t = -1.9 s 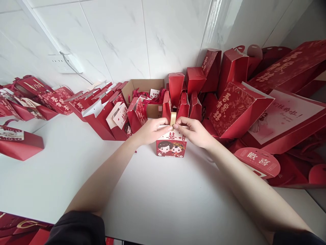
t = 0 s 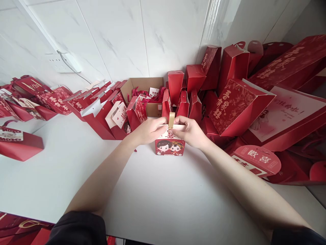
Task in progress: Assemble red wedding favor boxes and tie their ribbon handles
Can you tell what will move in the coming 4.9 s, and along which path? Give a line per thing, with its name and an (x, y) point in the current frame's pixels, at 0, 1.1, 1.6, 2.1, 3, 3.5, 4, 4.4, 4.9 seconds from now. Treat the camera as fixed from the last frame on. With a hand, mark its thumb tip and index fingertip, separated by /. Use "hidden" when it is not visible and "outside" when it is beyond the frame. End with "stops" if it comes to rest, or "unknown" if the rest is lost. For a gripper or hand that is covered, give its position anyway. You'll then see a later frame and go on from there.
left hand: (167, 127)/(167, 131) (170, 132)/(169, 131) (171, 131)/(173, 126) (176, 129)/(175, 127) (176, 131)/(172, 131) (170, 124)/(170, 126) (162, 114)/(163, 121) (168, 120)/(165, 120) (168, 120)/(167, 122)
right hand: (169, 133)/(172, 128) (171, 130)/(173, 131) (175, 123)/(176, 126) (177, 120)/(182, 126) (174, 124)/(175, 126) (177, 120)/(178, 123) (179, 121)/(173, 129) stops

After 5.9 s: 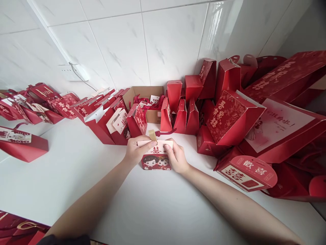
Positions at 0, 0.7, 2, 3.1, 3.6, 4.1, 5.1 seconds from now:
red favor box with cartoon couple and gold handle: (157, 156) (158, 142) (165, 144) (169, 149) (169, 148) (166, 147) (167, 152)
left hand: (155, 142)/(154, 145) (160, 151)/(158, 131) (156, 140)/(160, 138) (163, 147)/(163, 143) (163, 146)/(163, 143) (162, 131)/(163, 132) (163, 132)/(151, 139)
right hand: (166, 145)/(164, 149) (164, 151)/(157, 140) (172, 127)/(170, 132) (172, 129)/(175, 127) (174, 128)/(174, 130) (172, 132)/(170, 132) (168, 135)/(169, 134)

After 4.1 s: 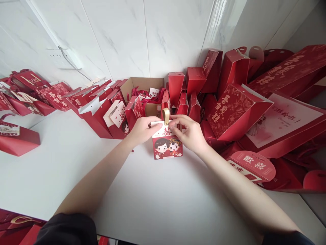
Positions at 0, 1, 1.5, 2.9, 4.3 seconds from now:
red favor box with cartoon couple and gold handle: (167, 142) (167, 147) (167, 148) (166, 130) (166, 129)
left hand: (163, 125)/(164, 126) (164, 126)/(152, 134) (169, 135)/(171, 131) (156, 125)/(161, 124) (160, 131)/(162, 127)
right hand: (173, 127)/(171, 127) (169, 129)/(170, 128) (172, 130)/(166, 128) (176, 126)/(170, 124) (182, 125)/(170, 123)

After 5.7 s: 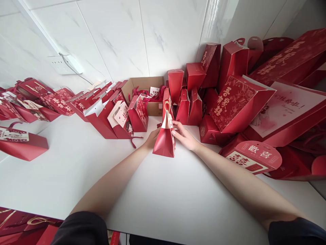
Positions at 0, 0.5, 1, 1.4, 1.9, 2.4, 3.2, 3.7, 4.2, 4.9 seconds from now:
red favor box with cartoon couple and gold handle: (165, 138) (164, 133) (175, 138) (166, 129) (162, 129) (85, 158) (47, 128) stops
right hand: (172, 132)/(169, 124) (176, 127)/(175, 130) (177, 125)/(178, 127) (180, 120)/(176, 126) (178, 122)/(172, 128) (171, 130)/(171, 135) (169, 133)/(170, 137) stops

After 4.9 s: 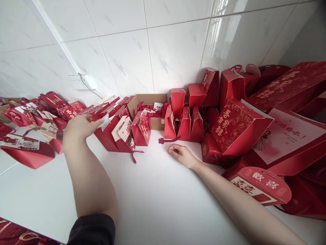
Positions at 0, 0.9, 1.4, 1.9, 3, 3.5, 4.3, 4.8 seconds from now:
plain red favor box with window: (107, 135) (143, 145) (167, 151) (167, 153) (178, 156) (179, 152) (190, 157) (182, 154)
right hand: (170, 151)/(170, 154) (170, 152)/(170, 154) (175, 164)/(178, 135) (175, 167)/(175, 131) (186, 150)/(180, 145) (189, 167)/(176, 164) (177, 186)/(178, 177) (192, 173)/(180, 149)

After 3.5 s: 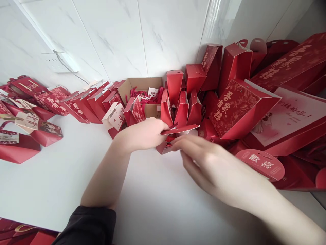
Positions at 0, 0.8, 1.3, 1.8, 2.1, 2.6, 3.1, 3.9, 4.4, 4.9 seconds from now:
plain red favor box with window: (176, 138) (187, 143) (179, 140) (180, 144) (175, 138) (171, 136) (162, 134) (162, 130) stops
left hand: (168, 138)/(168, 144) (173, 149)/(179, 150) (175, 134)/(172, 143) (178, 140)/(178, 146) (175, 131)/(172, 137) (163, 130)/(168, 114) (162, 141)/(161, 131) (151, 133)/(156, 133) (156, 142)/(159, 134) (162, 149)/(153, 142)
right hand: (187, 153)/(173, 151) (173, 172)/(174, 163) (190, 159)/(177, 135) (180, 171)/(176, 161) (183, 158)/(171, 151) (186, 138)/(185, 120) (169, 135)/(170, 129) (172, 136)/(168, 137) (174, 137)/(166, 133) (175, 133)/(169, 135)

